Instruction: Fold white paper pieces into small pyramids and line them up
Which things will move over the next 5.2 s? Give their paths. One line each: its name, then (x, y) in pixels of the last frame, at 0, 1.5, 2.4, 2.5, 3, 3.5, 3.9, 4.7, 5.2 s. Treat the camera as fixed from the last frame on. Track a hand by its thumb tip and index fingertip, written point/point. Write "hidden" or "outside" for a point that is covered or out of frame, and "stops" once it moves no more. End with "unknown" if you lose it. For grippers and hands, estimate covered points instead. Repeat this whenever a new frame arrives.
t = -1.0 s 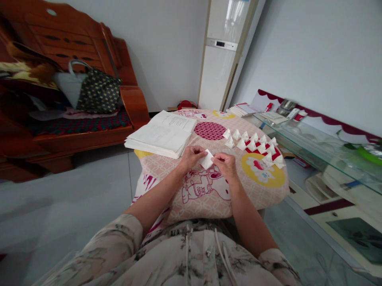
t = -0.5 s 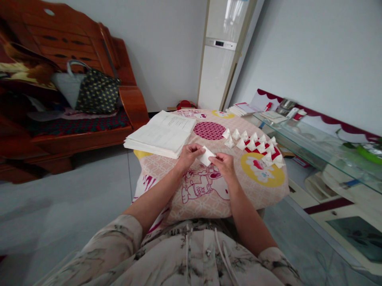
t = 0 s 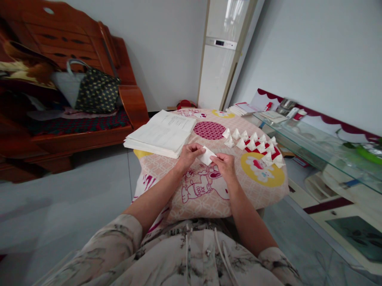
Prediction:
small folded white paper: (207, 156) (206, 162) (214, 157) (214, 157) (214, 157) (209, 161) (213, 150) (210, 156) (209, 155)
left hand: (207, 150)/(202, 153) (210, 155)/(205, 157) (212, 157)/(206, 160) (213, 157)/(206, 161) (215, 161)/(208, 164) (211, 156)/(206, 158) (213, 160)/(213, 159) (209, 149)/(203, 157) (207, 148)/(203, 154)
right hand: (211, 156)/(210, 162) (210, 157)/(209, 160) (220, 152)/(217, 155) (219, 152)/(218, 155) (219, 153)/(218, 155) (213, 155)/(212, 156) (214, 153)/(214, 159) (214, 156)/(214, 158) (214, 156)/(214, 157)

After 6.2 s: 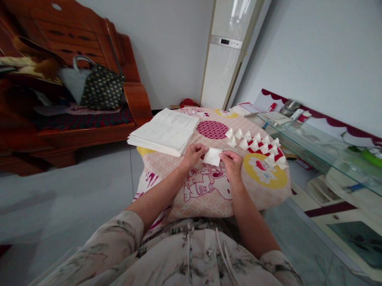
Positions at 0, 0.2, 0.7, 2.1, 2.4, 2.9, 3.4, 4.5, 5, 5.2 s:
left hand: (210, 148)/(206, 154) (210, 148)/(207, 155) (214, 154)/(206, 157) (216, 161)/(210, 164) (211, 154)/(207, 159) (207, 150)/(204, 155) (212, 166)/(216, 164) (210, 162)/(212, 163) (209, 159)/(209, 161) (209, 158)/(208, 161)
right hand: (220, 154)/(220, 156) (220, 154)/(220, 157) (219, 154)/(220, 156) (220, 152)/(219, 156) (219, 154)/(219, 158) (211, 163)/(214, 166) (212, 164)/(215, 168) (219, 164)/(216, 166) (221, 161)/(221, 164) (221, 161)/(222, 163)

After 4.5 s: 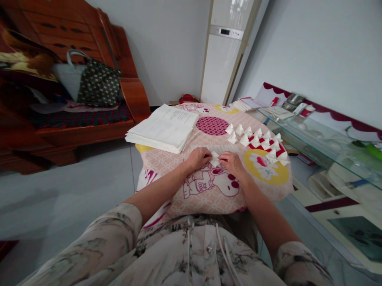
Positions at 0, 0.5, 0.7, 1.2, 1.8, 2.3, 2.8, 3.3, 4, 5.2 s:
left hand: (210, 158)/(212, 160) (209, 156)/(209, 158) (209, 155)/(207, 158) (208, 155)/(205, 155) (208, 155)/(204, 153) (208, 155)/(204, 154) (208, 155)/(204, 155) (207, 157)/(204, 159) (206, 155)/(203, 160) (211, 164)/(214, 164)
right hand: (219, 161)/(217, 163) (221, 158)/(222, 161) (222, 158)/(222, 160) (221, 158)/(223, 160) (221, 158)/(223, 161) (220, 159)/(224, 160) (223, 159)/(224, 160) (221, 157)/(223, 159) stops

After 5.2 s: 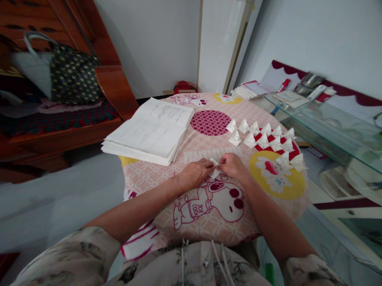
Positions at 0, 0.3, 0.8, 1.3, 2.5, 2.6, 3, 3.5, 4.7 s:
small folded white paper: (215, 168) (216, 169) (214, 171) (213, 170) (214, 169) (214, 167) (214, 152) (213, 156) (210, 162)
left hand: (209, 173)/(213, 173) (209, 173)/(212, 173) (210, 169)/(213, 172) (205, 166)/(210, 154) (213, 165)/(212, 159) (214, 162)/(211, 157) (212, 151)/(209, 146) (206, 155)/(208, 155) (203, 166)/(202, 169)
right hand: (218, 167)/(221, 167) (225, 169)/(227, 168) (214, 165)/(213, 163) (214, 167)/(214, 166) (217, 159)/(218, 159) (220, 152)/(222, 156) (212, 159)/(213, 161) (220, 157)/(216, 159) (218, 165)/(218, 168)

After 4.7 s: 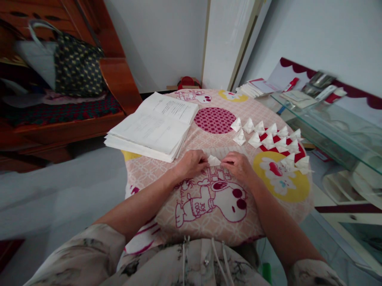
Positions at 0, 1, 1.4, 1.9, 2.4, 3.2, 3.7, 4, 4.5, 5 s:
left hand: (206, 164)/(205, 167) (205, 162)/(202, 165) (205, 162)/(203, 163) (209, 168)/(216, 170) (207, 167)/(216, 169) (204, 164)/(213, 168) (204, 162)/(212, 162) (207, 163)/(212, 149) (206, 165)/(214, 150) (207, 160)/(209, 153)
right hand: (221, 163)/(221, 167) (220, 161)/(222, 164) (220, 160)/(222, 165) (221, 160)/(223, 164) (226, 161)/(224, 162) (222, 163)/(220, 164) (213, 164)/(213, 164) stops

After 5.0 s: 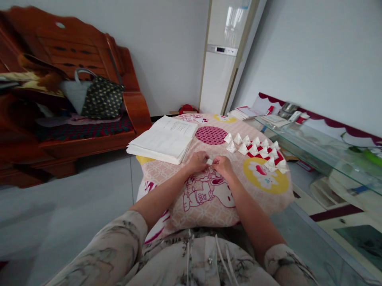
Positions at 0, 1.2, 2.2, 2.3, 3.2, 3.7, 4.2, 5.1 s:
small folded white paper: (209, 161) (216, 156) (216, 156) (216, 156) (216, 157) (220, 159) (219, 158) (215, 161)
left hand: (206, 165)/(208, 160) (219, 158)/(212, 163) (215, 155)/(213, 160) (214, 156)/(213, 160) (214, 157)/(214, 160) (218, 160)/(216, 165) (220, 163)/(219, 154) (212, 160)/(216, 155)
right hand: (212, 166)/(213, 166) (218, 156)/(220, 164) (216, 159)/(218, 162) (216, 159)/(218, 162) (217, 159)/(218, 162) (219, 160)/(219, 163) (220, 162)/(219, 165) (218, 159)/(215, 156)

